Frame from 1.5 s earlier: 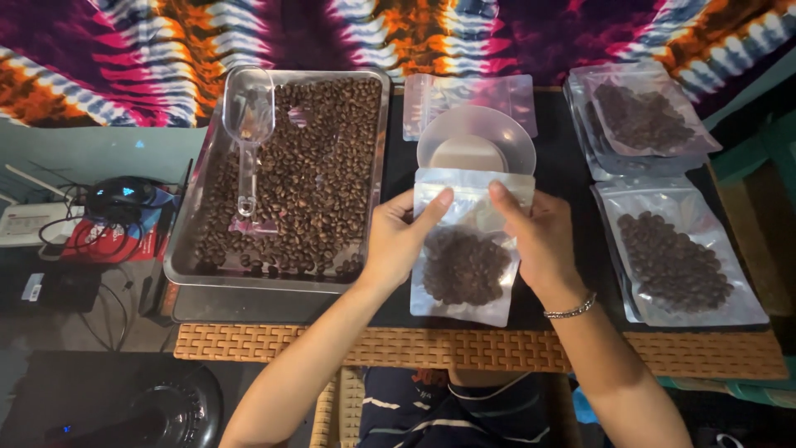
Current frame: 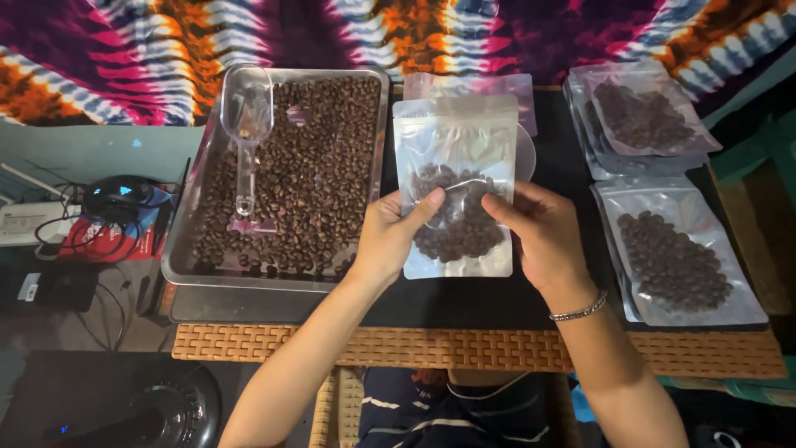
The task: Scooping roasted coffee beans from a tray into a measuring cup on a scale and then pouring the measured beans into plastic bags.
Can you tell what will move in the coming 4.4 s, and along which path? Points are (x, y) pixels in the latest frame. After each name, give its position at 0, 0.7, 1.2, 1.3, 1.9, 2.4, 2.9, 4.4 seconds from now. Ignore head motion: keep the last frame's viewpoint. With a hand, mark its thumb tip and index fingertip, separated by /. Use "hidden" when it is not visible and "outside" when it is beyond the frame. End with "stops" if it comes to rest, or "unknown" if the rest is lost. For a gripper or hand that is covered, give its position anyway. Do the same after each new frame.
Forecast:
clear zip pouch of coffee beans: (456, 189) (467, 196) (481, 266) (489, 278) (625, 235) (670, 236) (681, 241) (673, 242)
left hand: (444, 190)/(441, 199) (418, 182)/(440, 183) (436, 249)/(448, 240) (443, 262)/(448, 258) (578, 242)/(570, 225) (635, 243)/(614, 232) (648, 240)/(611, 238) (330, 271)/(335, 189)
right hand: (470, 197)/(484, 180) (515, 175)/(505, 181) (522, 261)/(504, 232) (536, 299)/(524, 265) (668, 259)/(683, 224) (685, 250)/(725, 234) (699, 238)/(736, 234) (589, 150)/(554, 129)

